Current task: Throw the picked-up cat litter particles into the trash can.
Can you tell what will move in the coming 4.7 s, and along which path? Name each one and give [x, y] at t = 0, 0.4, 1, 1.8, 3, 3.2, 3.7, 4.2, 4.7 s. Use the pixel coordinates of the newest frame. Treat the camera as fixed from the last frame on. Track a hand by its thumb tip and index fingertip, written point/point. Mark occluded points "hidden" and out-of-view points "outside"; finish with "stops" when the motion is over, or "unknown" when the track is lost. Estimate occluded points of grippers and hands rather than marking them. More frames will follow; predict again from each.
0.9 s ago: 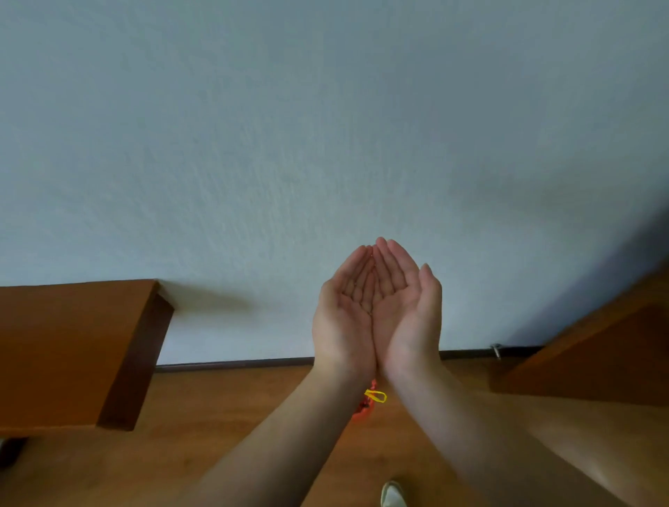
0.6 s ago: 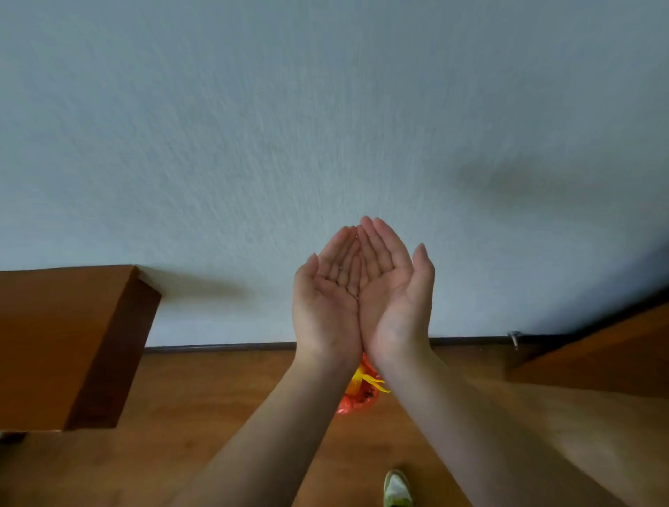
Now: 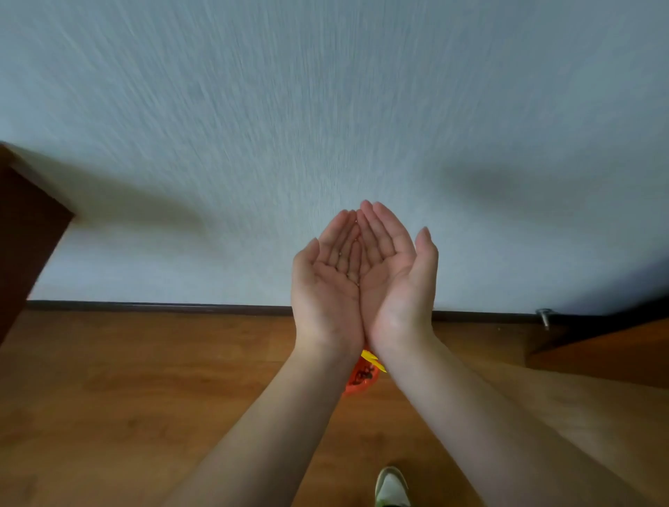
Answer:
tiny cat litter particles: [359, 285] [352, 325] [346, 348] hidden hidden hidden hidden hidden hidden
left hand: [317, 246]/[350, 223] [324, 304]/[343, 285] [326, 330]/[342, 318] [324, 337]/[341, 329] [343, 343]/[334, 322] [344, 346]/[335, 322] [342, 349]/[333, 325] [335, 353]/[332, 344] [329, 356]/[327, 361]
right hand: [413, 230]/[366, 210] [387, 288]/[354, 275] [371, 322]/[347, 314] [366, 333]/[347, 327] [349, 341]/[358, 320] [349, 345]/[357, 323] [347, 353]/[356, 329] [350, 354]/[354, 339] [350, 350]/[356, 351]

